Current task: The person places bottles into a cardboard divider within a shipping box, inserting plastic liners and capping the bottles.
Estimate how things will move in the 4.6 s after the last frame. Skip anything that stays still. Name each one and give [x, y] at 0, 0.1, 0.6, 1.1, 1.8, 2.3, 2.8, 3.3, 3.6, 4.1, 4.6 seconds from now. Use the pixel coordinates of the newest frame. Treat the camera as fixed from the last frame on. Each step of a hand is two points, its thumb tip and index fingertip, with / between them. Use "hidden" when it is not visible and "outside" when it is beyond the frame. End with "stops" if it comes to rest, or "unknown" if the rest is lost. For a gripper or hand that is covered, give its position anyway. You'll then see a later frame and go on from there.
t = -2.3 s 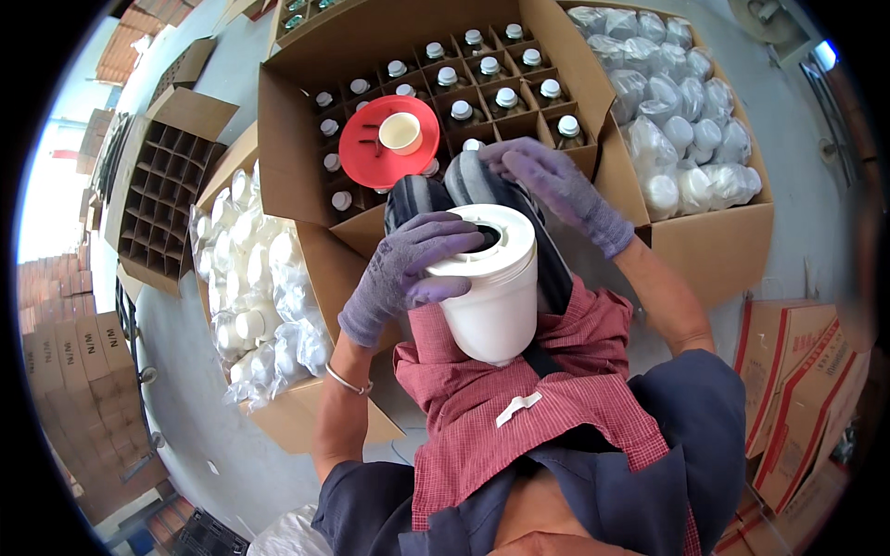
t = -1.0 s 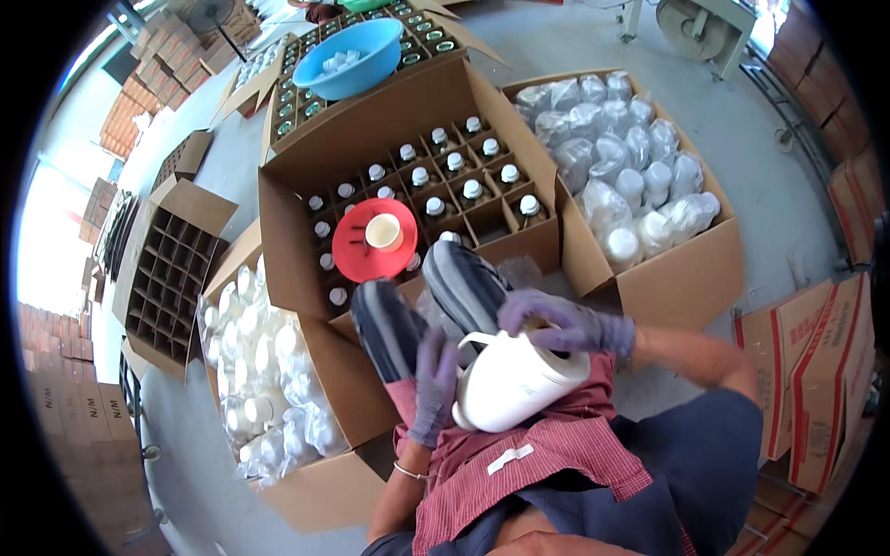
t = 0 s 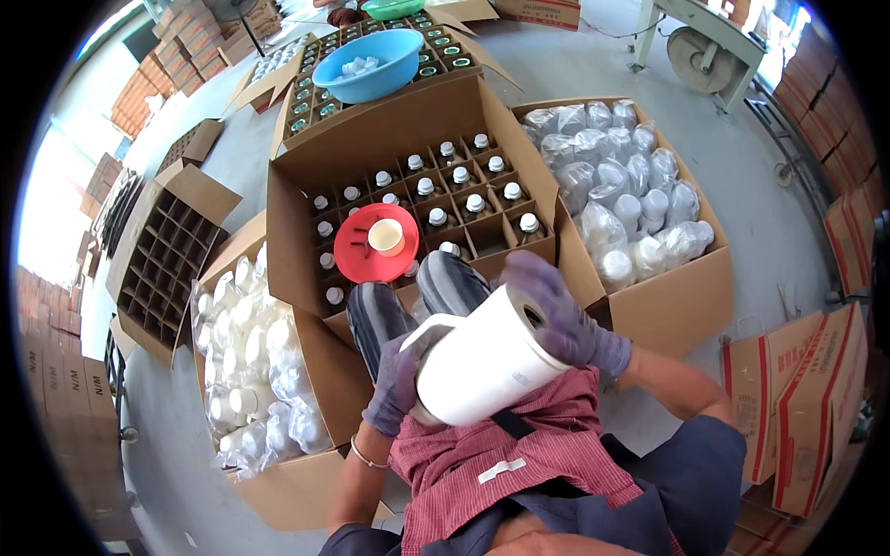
cream thermos jug with handle: [484, 360] [496, 357] [485, 324] [480, 314] [344, 351] [300, 308] [325, 258] [290, 295] [370, 396] [371, 389] [385, 374]
cream cup-shaped cap: [387, 238] [387, 238] [387, 238] [387, 238] [385, 232] [372, 261] [420, 288] [369, 380] hidden hidden hidden
red two-pronged wrench: [362, 242] [362, 242] [362, 242] [362, 242] [362, 242] [362, 242] [362, 242] [362, 242] [371, 236] [356, 241] [401, 329]
left hand: [434, 342]/[448, 335] [439, 340]/[451, 327] [462, 332]/[470, 316] [443, 323]/[454, 303] [314, 373]/[319, 363] [338, 333]/[320, 324] [363, 306]/[335, 287] [304, 360]/[290, 350] [312, 406]/[315, 397] [334, 398]/[323, 388] [347, 366]/[344, 357]
right hand: [531, 306]/[510, 290] [531, 313]/[515, 278] [509, 280]/[502, 258] [530, 262]/[504, 245] [389, 247]/[380, 217] [390, 269]/[358, 236] [400, 310]/[417, 244] [372, 279]/[368, 287] [379, 239]/[380, 230] [351, 246]/[356, 252] [400, 332]/[384, 318]

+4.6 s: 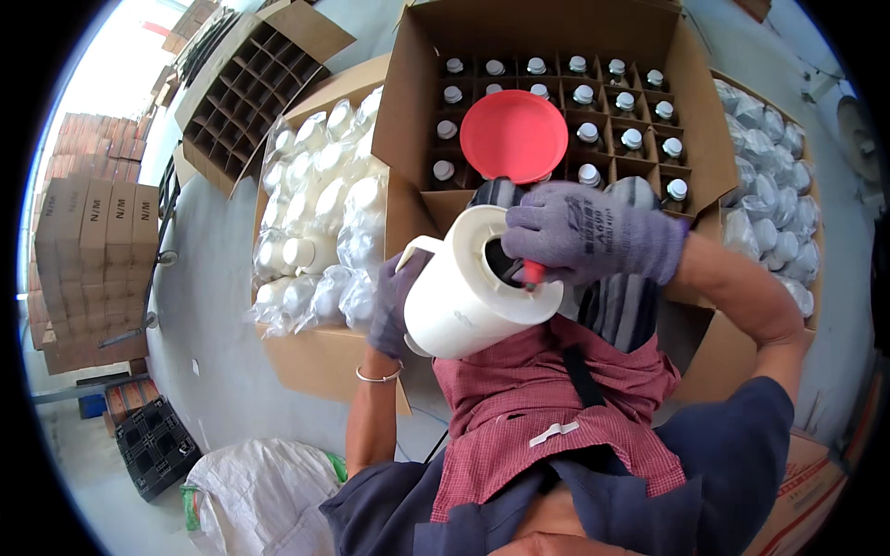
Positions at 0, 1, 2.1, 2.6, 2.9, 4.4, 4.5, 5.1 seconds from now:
cream thermos jug with handle: [473, 289] [558, 334] [558, 334] [558, 334] [558, 334] [558, 334] [558, 334] [521, 328]
cream cup-shaped cap: hidden [570, 262] [570, 262] [570, 262] [570, 262] [570, 262] [570, 262] [509, 247]
red two-pronged wrench: [533, 268] [538, 139] stops
clear plastic bag: hidden [250, 298] [281, 313] [237, 253] [344, 133] [561, 287] [579, 302] [532, 332]
left hand: [435, 269]/[434, 256] [475, 290]/[476, 259] [286, 293]/[279, 298] [344, 209]/[350, 188] [344, 160]/[382, 133] [508, 425]/[521, 422] [500, 400]/[516, 398] [460, 314]/[467, 304]
right hand: [527, 268]/[516, 246] [553, 134]/[548, 121] [670, 222]/[662, 217] [521, 138]/[505, 120] [499, 61]/[494, 73] [596, 392]/[595, 383] [597, 415]/[596, 408] [747, 279]/[739, 270]

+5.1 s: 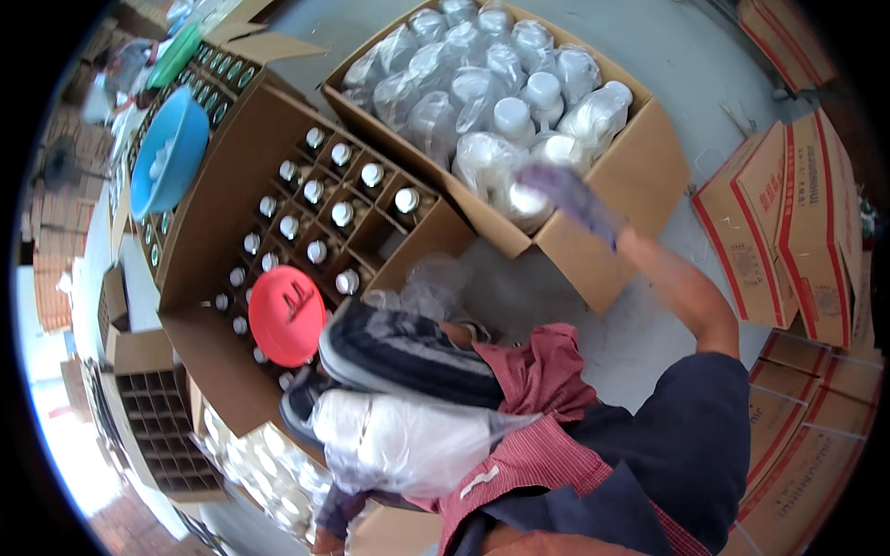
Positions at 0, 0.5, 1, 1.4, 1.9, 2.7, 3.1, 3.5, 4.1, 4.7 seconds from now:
cream thermos jug with handle: [410, 445] [297, 342] [466, 191] [508, 118] [515, 121] stops
cream cup-shaped cap: [341, 420] [342, 310] [357, 191] hidden hidden hidden hidden hidden hidden hidden
clear plastic bag: [414, 445] [313, 326] [480, 191] [511, 117] stops
white thermos shell with handle: [510, 131] [504, 133] [552, 62] [635, 162] [310, 346] [384, 453] [442, 434] [424, 429] [466, 485] [380, 413]
white cup-shaped cap: [512, 115] [507, 121] [594, 23] [667, 189] [431, 324] [290, 320] stops
white round thermos base with black center: hidden hidden hidden hidden [224, 361] [347, 429] [447, 381] [466, 378] [447, 505] [420, 346]
left hand: [371, 475]/[372, 461] [282, 420]/[302, 400] [423, 264]/[435, 246] [510, 156]/[504, 153] [258, 390]/[251, 362] [325, 449]/[334, 431] [431, 474]/[383, 434] [393, 489]/[359, 463] [426, 433]/[448, 414] [335, 486]/[315, 451]
right hand: [526, 190]/[515, 189] [513, 174]/[502, 157] [594, 103]/[591, 86] [662, 226]/[653, 212] [483, 318]/[428, 292] [289, 351]/[275, 320] [473, 425]/[416, 351] [451, 386]/[417, 337] [517, 528]/outside [391, 355]/[365, 310]

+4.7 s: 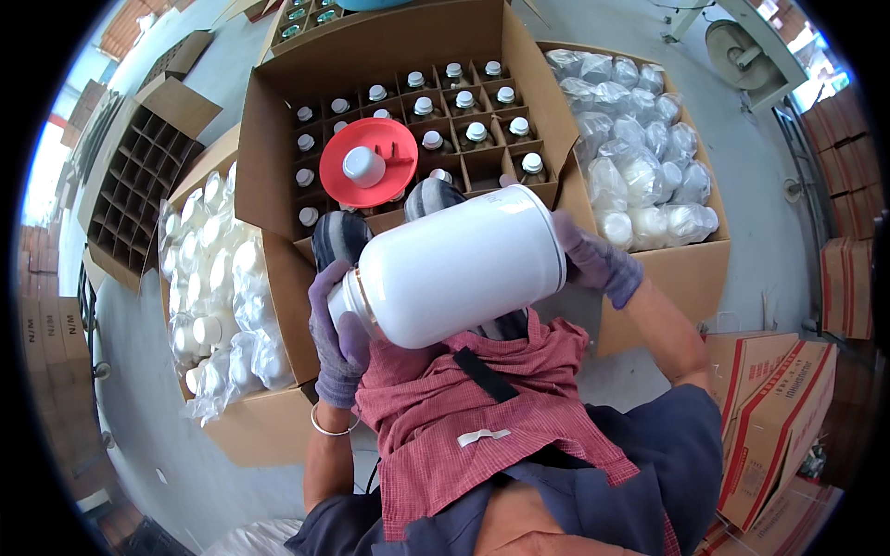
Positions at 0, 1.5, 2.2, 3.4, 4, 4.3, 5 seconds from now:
white thermos shell with handle: [452, 268] [409, 319] [409, 319] [409, 319] [409, 319] [442, 302] [383, 319]
white round thermos base with black center: [551, 234] [412, 140] [395, 143] [406, 150] [401, 145] stops
silver glass liner with white stopper: [531, 170] [531, 170] [531, 170] [526, 170] [443, 92] [348, 192] [404, 319]
left hand: [345, 307]/[340, 264] [379, 139]/[408, 127] [355, 131]/[402, 123] [419, 180]/[412, 146] [363, 89]/[398, 75] [314, 176]/[301, 121] [354, 332]/[347, 303]
right hand: [556, 212]/[508, 186] [422, 167]/[401, 129] [418, 163]/[397, 128] [527, 180]/[526, 158] [500, 117]/[520, 94] [470, 234]/[465, 191] [428, 382]/[369, 266]

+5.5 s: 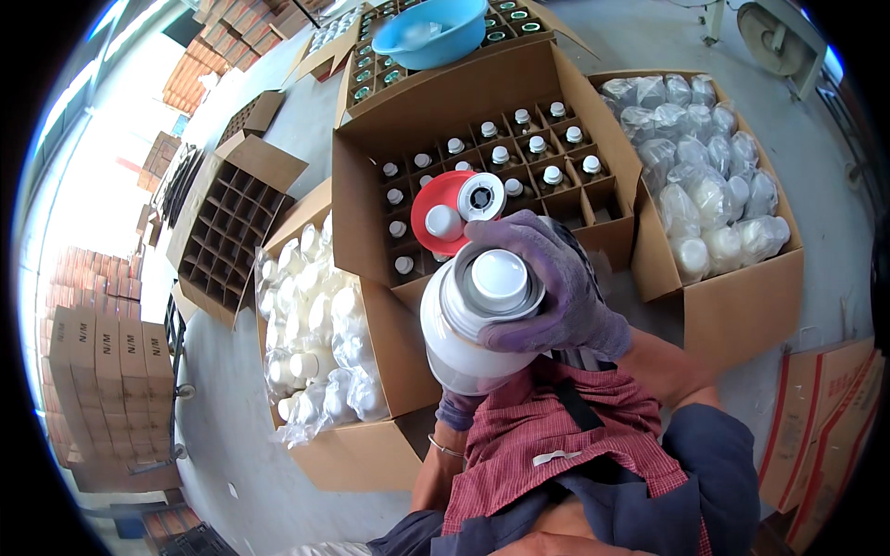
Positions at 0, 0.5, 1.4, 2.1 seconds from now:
white thermos shell with handle: [480, 322] [462, 303] [523, 348] [523, 348]
white round thermos base with black center: [480, 197] [480, 197] [457, 203] [467, 210]
silver glass liner with white stopper: [496, 278] [504, 297] [516, 330] [516, 330]
left hand: [481, 356]/[469, 331] [417, 304]/[424, 287] [421, 214]/[453, 183] [417, 219]/[470, 183]
right hand: [481, 349]/[480, 227] [549, 350]/[548, 285] [486, 178]/[474, 145] [496, 227]/[482, 174]

